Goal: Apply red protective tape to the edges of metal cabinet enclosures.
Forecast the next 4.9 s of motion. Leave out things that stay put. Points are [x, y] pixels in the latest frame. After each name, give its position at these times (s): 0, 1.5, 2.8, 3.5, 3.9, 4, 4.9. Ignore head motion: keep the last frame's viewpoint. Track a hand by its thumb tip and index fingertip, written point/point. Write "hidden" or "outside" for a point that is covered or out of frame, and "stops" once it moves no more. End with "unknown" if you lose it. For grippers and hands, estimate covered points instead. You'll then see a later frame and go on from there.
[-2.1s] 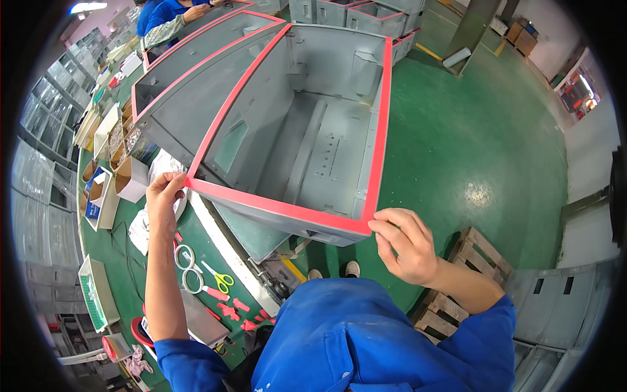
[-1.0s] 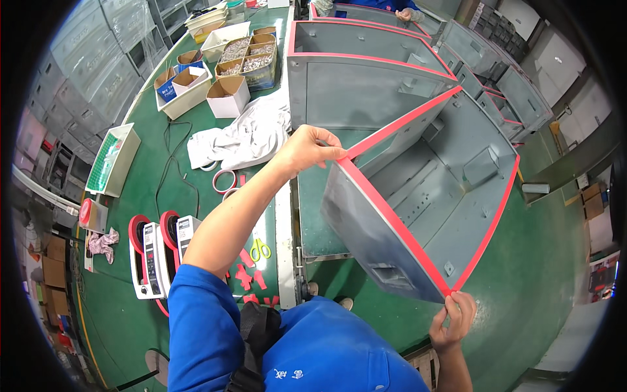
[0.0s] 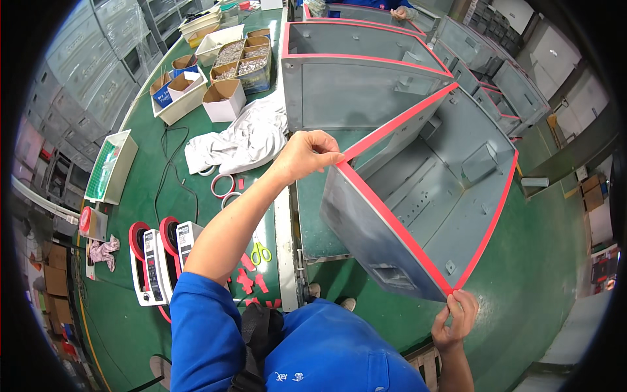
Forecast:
red tape strip: [397, 225] [372, 233] [403, 239] [380, 236] [406, 243] [408, 244] [413, 262]
left hand: [341, 157]/[335, 157] [310, 154]/[313, 152] [395, 269]/[408, 245] [314, 187]/[326, 152] [403, 271]/[408, 245] [425, 292]/[425, 270] [414, 309]/[416, 298]
right hand: [451, 307]/[452, 297] [462, 231]/[455, 223] [363, 187]/[347, 215] [441, 180]/[411, 189] [443, 195]/[411, 189] [432, 219]/[403, 201] [359, 268]/[333, 220]

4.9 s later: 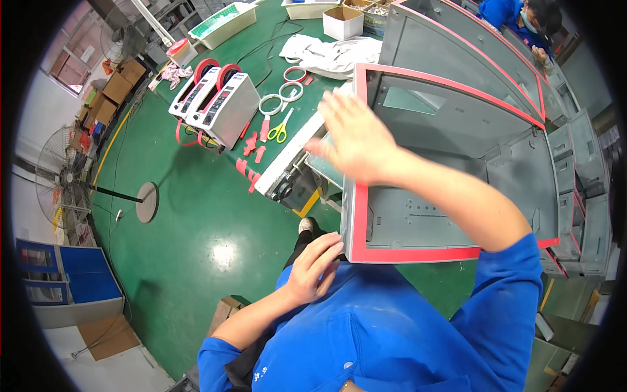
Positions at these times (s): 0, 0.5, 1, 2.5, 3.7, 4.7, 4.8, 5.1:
gray metal cabinet enclosure: [451, 162] [451, 162] [433, 160] [431, 161] [434, 161] [439, 164] [440, 162] [444, 159]
red tape strip: [361, 188] [363, 163] [364, 157] [363, 160] [362, 157] [364, 159] [364, 156] [366, 154]
left hand: [335, 262]/[341, 243] [343, 252]/[345, 228] stops
right hand: [311, 147]/[328, 102] [393, 251]/[381, 232] [382, 247]/[379, 240] [385, 249]/[373, 238] [385, 252]/[374, 243] [403, 279]/[390, 270] [409, 262]/[393, 255] [389, 238]/[362, 216]

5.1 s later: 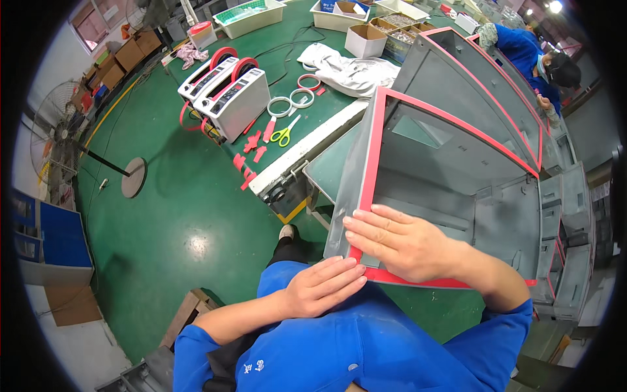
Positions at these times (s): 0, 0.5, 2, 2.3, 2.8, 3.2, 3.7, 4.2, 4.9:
gray metal cabinet enclosure: [441, 191] [441, 190] [423, 166] [403, 155] [401, 147] [450, 171] [463, 192] [455, 203] [455, 203]
red tape strip: [371, 174] [370, 173] [411, 147] [402, 105] [382, 115] [376, 73] stops
red tape strip: hidden hidden [181, 123] [206, 127] [220, 174] [282, 259] [405, 341] [480, 334] [551, 288]
left hand: [346, 288]/[361, 277] [348, 279]/[361, 268] [228, 153]/[224, 133] [210, 128]/[206, 124] [212, 188]/[211, 185] [277, 257]/[275, 251] [388, 335]/[390, 332] [468, 333]/[472, 329] [490, 328]/[490, 322]
right hand: [379, 257]/[357, 233] [372, 117]/[380, 81] [370, 75]/[396, 66] [352, 132]/[386, 107] [342, 169]/[355, 143] [307, 117]/[327, 87] [504, 249]/[501, 258] [494, 326]/[501, 306] [562, 255]/[563, 253]

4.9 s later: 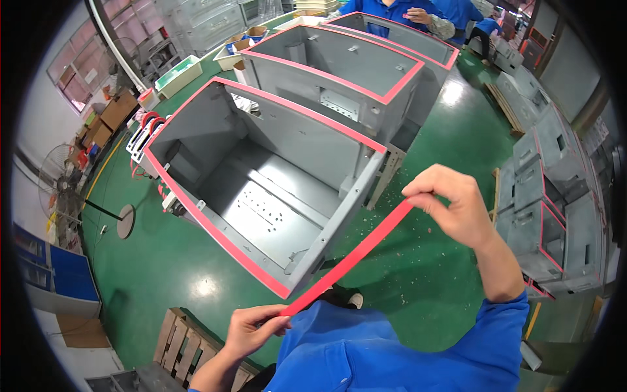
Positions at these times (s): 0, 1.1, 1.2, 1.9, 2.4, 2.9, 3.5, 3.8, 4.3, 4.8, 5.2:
red tape strip: [351, 260] [337, 185] [340, 188] [342, 202] stops
left hand: [285, 317]/[291, 309] [250, 282]/[247, 283] [255, 286]/[252, 288] [260, 296]/[258, 302] [262, 301]/[260, 307] stops
right hand: [414, 199]/[411, 193] [381, 133]/[384, 134] [380, 135]/[383, 135] [378, 150]/[378, 151] stops

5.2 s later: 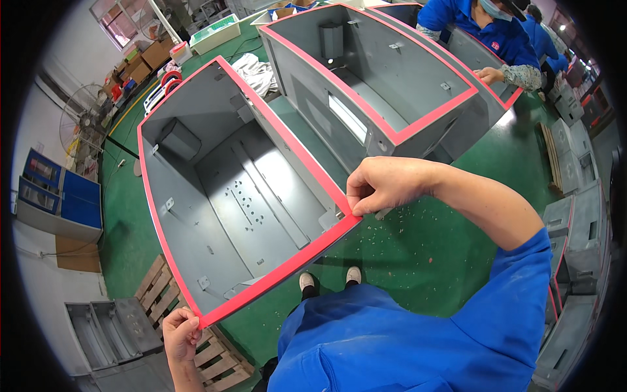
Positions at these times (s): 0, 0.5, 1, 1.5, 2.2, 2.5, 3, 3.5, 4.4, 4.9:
red tape strip: [282, 272] [282, 271] [282, 271] [282, 271] [283, 269] [283, 271] [276, 277] stops
left hand: [195, 319]/[191, 323] [194, 318]/[191, 322] [194, 319]/[190, 322] [194, 318]/[191, 322] [194, 319]/[191, 322] [194, 320]/[191, 324] [198, 322]/[194, 325] [204, 313]/[205, 316] [211, 315]/[209, 319] [208, 314]/[200, 307]
right hand: [361, 212]/[364, 212] [360, 212]/[364, 210] [361, 212]/[364, 211] [361, 212]/[364, 210] [361, 211]/[360, 202] [362, 214]/[359, 211] [358, 209]/[358, 208] [370, 196]/[374, 193] stops

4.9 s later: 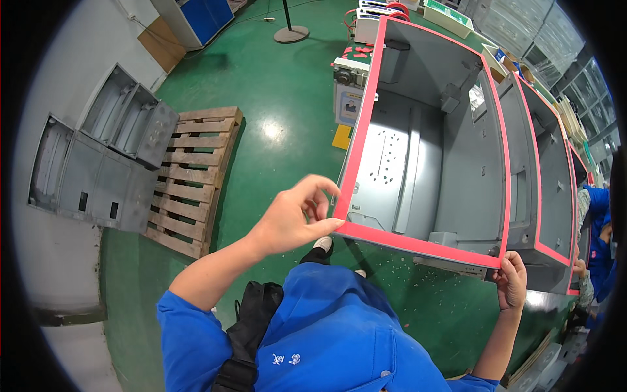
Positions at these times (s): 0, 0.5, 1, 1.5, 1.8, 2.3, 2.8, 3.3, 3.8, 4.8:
red tape strip: [418, 246] [416, 251] [426, 256] [416, 251] [415, 263] [421, 253] [422, 253] [421, 253] [426, 251] [421, 251]
left hand: [335, 217]/[333, 203] [340, 221]/[336, 180] [328, 230]/[339, 208] [368, 186]/[391, 181] [431, 218]/[434, 224] [436, 247]/[438, 261] [436, 250]/[438, 261] [431, 251]/[436, 259] [371, 220]/[414, 230] [295, 213]/[313, 233]
right hand: [504, 258]/[505, 258] [501, 260]/[499, 259] [503, 264]/[498, 263] [498, 259]/[493, 262] [505, 268]/[494, 267] [458, 298]/[457, 286] [461, 284]/[474, 273] [442, 273]/[461, 252] [379, 257]/[402, 245] [396, 268]/[426, 248]

